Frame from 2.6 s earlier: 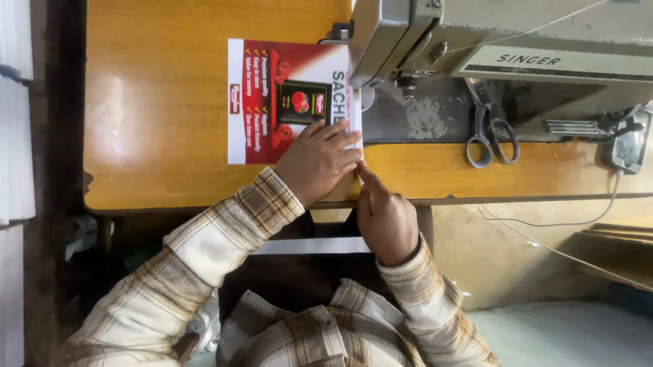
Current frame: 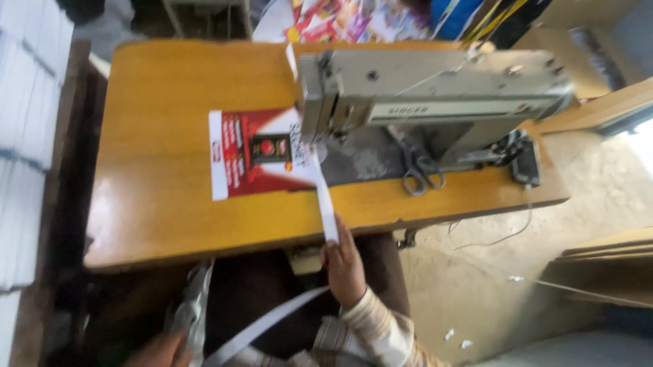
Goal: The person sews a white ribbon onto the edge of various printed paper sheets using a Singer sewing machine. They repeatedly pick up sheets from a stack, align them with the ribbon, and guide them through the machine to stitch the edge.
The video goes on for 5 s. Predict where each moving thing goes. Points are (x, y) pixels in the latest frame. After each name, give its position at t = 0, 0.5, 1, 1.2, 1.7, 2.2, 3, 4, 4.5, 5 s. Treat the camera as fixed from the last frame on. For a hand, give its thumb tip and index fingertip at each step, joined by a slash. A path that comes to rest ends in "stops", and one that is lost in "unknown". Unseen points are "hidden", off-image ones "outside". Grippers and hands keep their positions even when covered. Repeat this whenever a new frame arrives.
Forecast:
red and white tomato paste sheet: (263, 152) (258, 147) (260, 148) (259, 147) (258, 147) (259, 146) (257, 134) (256, 122) stops
long white ribbon: (328, 212) (320, 212) (319, 207) (317, 204) (318, 205) (320, 209) (317, 192) (317, 198) (322, 206) (316, 204)
left hand: (196, 342)/(193, 319) (299, 191)/(311, 170) (295, 188)/(319, 177) (295, 188)/(316, 180) (299, 192)/(312, 189) (298, 201)/(314, 198) (292, 185)/(313, 182) (310, 186)/(315, 180) (329, 214)/(322, 197) (193, 161)/(188, 140)
right hand: (331, 240)/(335, 216) (327, 243)/(329, 215) (325, 244)/(325, 212) (325, 245)/(321, 213) (330, 245)/(321, 215) (330, 246)/(322, 216) (328, 223)/(318, 199) (324, 230)/(318, 206) (330, 248)/(325, 221) (330, 251)/(326, 230)

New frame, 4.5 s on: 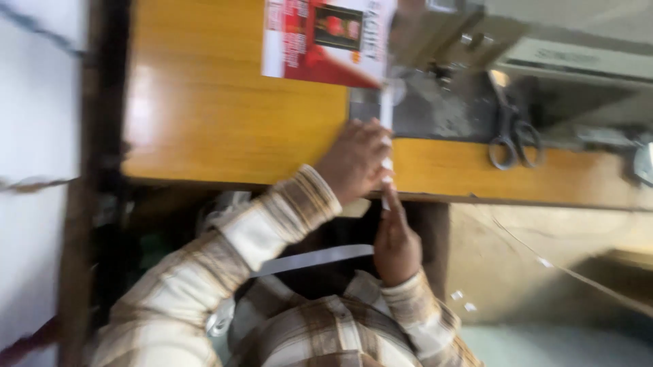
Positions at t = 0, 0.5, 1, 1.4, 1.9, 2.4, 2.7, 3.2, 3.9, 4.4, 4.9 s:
blue and yellow Zesta sheet: hidden outside outside outside (324, 162) (328, 157) (329, 154) (330, 149) (335, 29) (334, 52) (335, 60)
long white ribbon: (387, 163) (380, 159) (381, 159) (379, 159) (388, 173) (389, 174) (389, 167) (387, 172) (394, 82) (391, 104) (391, 111)
left hand: (392, 174)/(389, 152) (246, 76)/(243, 46) outside (153, 6)/(158, 22) (389, 215)/(377, 211) (378, 175)/(373, 166) (384, 155)/(385, 139) (395, 168)/(389, 140) (402, 73)/(395, 42) (395, 116)/(392, 99) (384, 127)/(390, 120)
right hand: (386, 214)/(388, 184) (383, 216)/(384, 192) (384, 217)/(385, 190) (379, 218)/(383, 193) (392, 212)/(392, 183) (386, 214)/(392, 188) (386, 213)/(389, 187) (385, 211)/(386, 182) (391, 125)/(394, 90) (392, 148)/(389, 120) (389, 146)/(387, 120)

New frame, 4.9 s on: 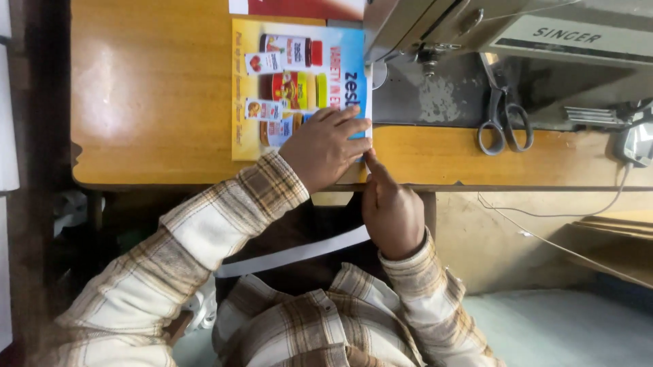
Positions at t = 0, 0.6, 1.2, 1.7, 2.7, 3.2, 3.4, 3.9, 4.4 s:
blue and yellow Zesta sheet: (300, 92) (300, 93) (300, 94) (300, 90) (297, 86) (298, 63) stops
long white ribbon: (369, 138) (369, 148) (375, 191) (368, 199) (370, 192) (370, 189) (371, 194) (372, 195) (375, 188)
left hand: (364, 154)/(370, 144) (366, 161)/(369, 148) (365, 161)/(371, 153) (381, 169)/(369, 152) (377, 201)/(367, 175) (378, 179)/(368, 150) (378, 176)/(370, 147) (379, 205)/(373, 179) (373, 219)/(375, 210)
right hand: (369, 179)/(365, 150) (373, 182)/(364, 160) (379, 205)/(374, 173) (371, 253)/(371, 220) (377, 253)/(372, 221) (373, 234)/(370, 204) (374, 244)/(371, 215) (364, 250)/(369, 218) (370, 246)/(377, 218)

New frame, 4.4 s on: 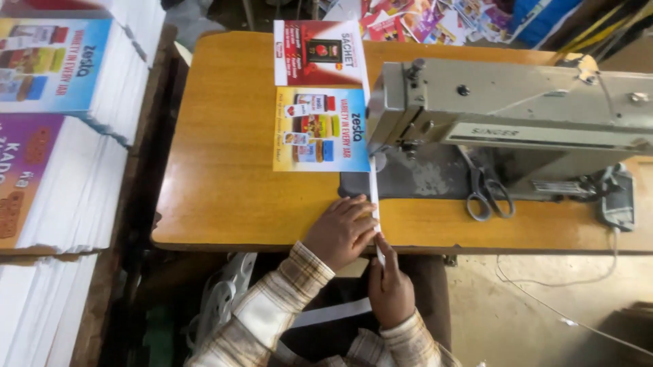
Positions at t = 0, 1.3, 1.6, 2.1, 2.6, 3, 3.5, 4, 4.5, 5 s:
purple and orange Kadogo sheet: (15, 175) (15, 175) (15, 175) (15, 175) outside outside (308, 234) (323, 235) (321, 228) (322, 226)
long white ribbon: (375, 209) (376, 215) (373, 211) (373, 216) (368, 216) (372, 220) stops
left hand: (374, 229)/(376, 224) (311, 220)/(304, 202) (266, 238)/(266, 223) (98, 205)/(66, 190) (36, 222)/(25, 217) (12, 194)/(30, 201) (371, 269)/(361, 268) (372, 240)/(363, 222) (369, 211)/(365, 198) (368, 210)/(379, 196)

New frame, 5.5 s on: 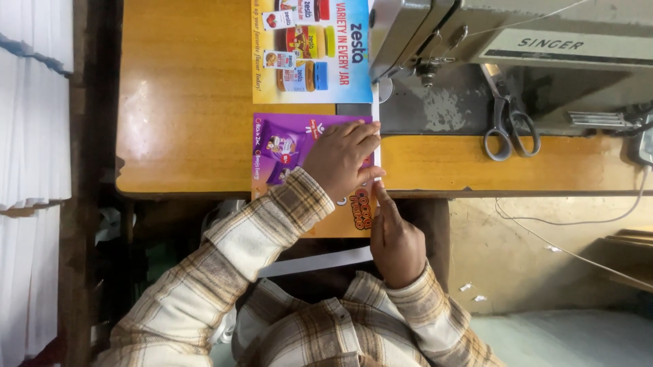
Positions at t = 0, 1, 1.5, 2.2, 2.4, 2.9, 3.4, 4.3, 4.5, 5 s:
purple and orange Kadogo sheet: (313, 174) (314, 138) (314, 139) (312, 110) (313, 94) (312, 76) (311, 66) stops
long white ribbon: (377, 163) (379, 163) (378, 165) (378, 152) (377, 138) (376, 122) (376, 106) (378, 162) (377, 158) (379, 167)
left hand: (386, 174)/(378, 142) (383, 141)/(376, 122) (385, 176)/(378, 144) (380, 164)/(378, 147) (373, 154)/(375, 145) (366, 133)/(373, 131) (371, 128)/(376, 121) (376, 130)/(377, 123) (384, 137)/(374, 123) (384, 160)/(376, 139)
right hand: (381, 214)/(377, 185) (380, 207)/(381, 177) (382, 219)/(376, 184) (382, 193)/(376, 162) (382, 180)/(375, 152) (381, 160)/(372, 135) (382, 147)/(373, 128) (383, 202)/(382, 170) (381, 204)/(379, 174) (383, 213)/(379, 180)

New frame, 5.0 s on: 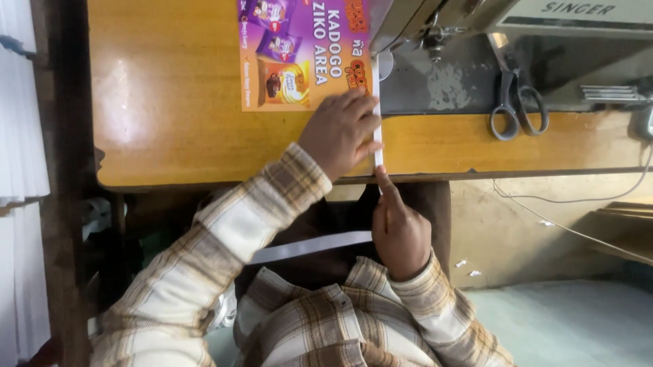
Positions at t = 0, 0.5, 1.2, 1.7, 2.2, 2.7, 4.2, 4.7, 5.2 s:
purple and orange Kadogo sheet: (306, 47) (306, 37) (304, 23) (304, 14) (294, 16) stops
long white ribbon: (379, 155) (378, 139) (376, 125) (378, 137) (373, 163) (370, 172) (367, 172) (371, 165) (374, 161)
left hand: (384, 148)/(376, 125) (383, 152)/(373, 124) (381, 135)/(373, 105) (389, 149)/(374, 121) (365, 199)/(365, 183) outside outside outside unknown
right hand: (384, 204)/(380, 170) (386, 197)/(378, 164) (383, 174)/(376, 142) (384, 199)/(381, 164) (374, 218)/(384, 188) (366, 222)/(376, 186) (365, 222)/(374, 189) (367, 222)/(378, 189) (376, 218)/(381, 184)

